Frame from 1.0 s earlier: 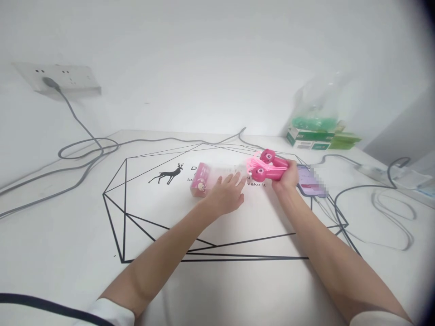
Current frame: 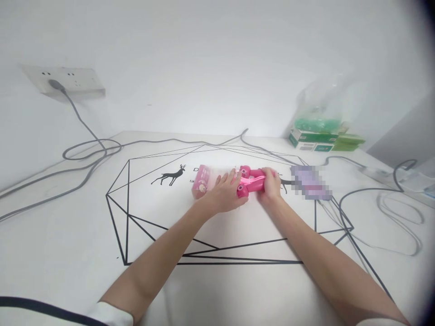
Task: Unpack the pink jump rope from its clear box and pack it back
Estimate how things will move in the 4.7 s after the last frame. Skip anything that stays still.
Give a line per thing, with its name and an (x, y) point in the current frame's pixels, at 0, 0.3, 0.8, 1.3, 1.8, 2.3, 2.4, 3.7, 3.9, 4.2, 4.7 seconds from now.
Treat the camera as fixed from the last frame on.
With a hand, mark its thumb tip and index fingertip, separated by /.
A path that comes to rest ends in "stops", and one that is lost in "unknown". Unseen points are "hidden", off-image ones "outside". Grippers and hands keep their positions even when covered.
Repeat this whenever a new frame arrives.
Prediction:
pink jump rope: (253, 181) (247, 181) (241, 182) (238, 182) (234, 183) (235, 183) (233, 184) (225, 184) stops
left hand: (247, 198)/(242, 173) (247, 198)/(246, 174) (243, 196)/(246, 176) (239, 198)/(243, 176) (238, 198)/(242, 176) (236, 198)/(240, 173) (237, 198)/(240, 172) (239, 199)/(240, 171) (238, 197)/(237, 169) (227, 197)/(225, 175) (228, 196)/(227, 175)
right hand: (262, 169)/(266, 169) (254, 170)/(258, 169) (249, 172)/(246, 172) (250, 172)/(245, 171) (247, 169)/(243, 167) (248, 169)/(243, 165) (244, 170)/(242, 166) (236, 171)/(232, 166) unknown

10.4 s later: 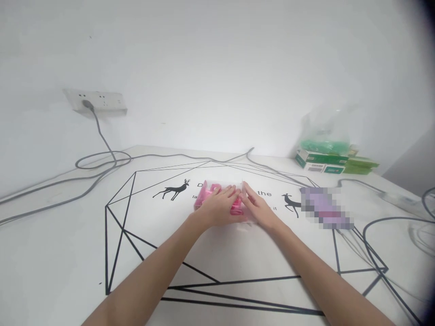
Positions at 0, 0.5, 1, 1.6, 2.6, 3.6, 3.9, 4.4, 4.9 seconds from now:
left hand: (249, 218)/(242, 198) (243, 213)/(241, 192) (242, 206)/(240, 191) (243, 205)/(241, 191) (239, 201)/(241, 189) (240, 203)/(246, 199) (243, 205)/(245, 200) (241, 205)/(241, 204) (241, 211)/(243, 206)
right hand: (240, 195)/(243, 180) (241, 200)/(238, 182) (245, 199)/(240, 185) (247, 196)/(244, 180) (247, 198)/(239, 194) (257, 191)/(247, 185) (248, 197)/(242, 191) (244, 198)/(241, 192) (247, 196)/(240, 187)

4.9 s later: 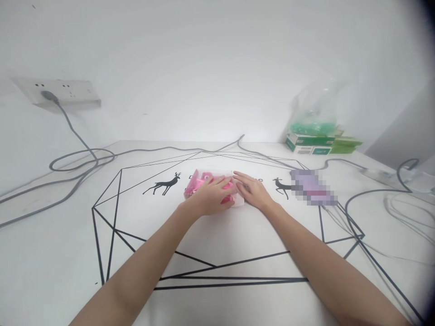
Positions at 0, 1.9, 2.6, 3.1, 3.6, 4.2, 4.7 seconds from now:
clear plastic box with pink end: (213, 188) (212, 189) (208, 189) (210, 190) (212, 192) (221, 191) (226, 187)
right hand: (238, 184)/(231, 176) (227, 180)/(223, 169) (213, 204)/(207, 186) (227, 200)/(217, 187) (230, 196)/(220, 188) (227, 205)/(219, 194) (234, 200)/(226, 186)

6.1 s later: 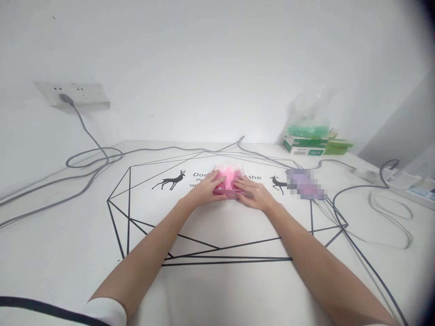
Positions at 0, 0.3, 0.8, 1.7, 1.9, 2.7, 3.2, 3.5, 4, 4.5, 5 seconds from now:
left hand: (228, 198)/(226, 181) (227, 198)/(225, 182) (227, 198)/(224, 179) (228, 197)/(225, 181) (213, 181)/(215, 173) (208, 185)/(210, 181) stops
right hand: (238, 195)/(232, 183) (238, 195)/(232, 183) (238, 195)/(232, 185) (239, 193)/(233, 184) (243, 185)/(238, 180) (250, 185)/(247, 181) stops

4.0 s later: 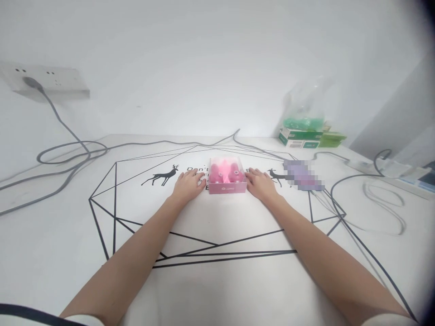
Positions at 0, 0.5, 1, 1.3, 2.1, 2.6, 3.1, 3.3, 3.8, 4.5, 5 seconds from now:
left hand: (205, 180)/(205, 176) (204, 180)/(205, 176) (205, 181)/(204, 175) (205, 181)/(204, 175) (224, 188)/(225, 179) (212, 182)/(220, 177) (235, 190)/(226, 173) (233, 187)/(225, 174) (217, 190)/(219, 182) (218, 184)/(223, 182) (215, 187)/(222, 183)
right hand: (247, 178)/(244, 177) (247, 178)/(243, 176) (249, 178)/(244, 177) (248, 178)/(244, 177) (238, 176)/(232, 173) (235, 183)/(228, 178) (237, 181)/(230, 175) (236, 181)/(230, 176) (243, 177)/(237, 177) (240, 182)/(233, 179) (241, 184)/(233, 181)

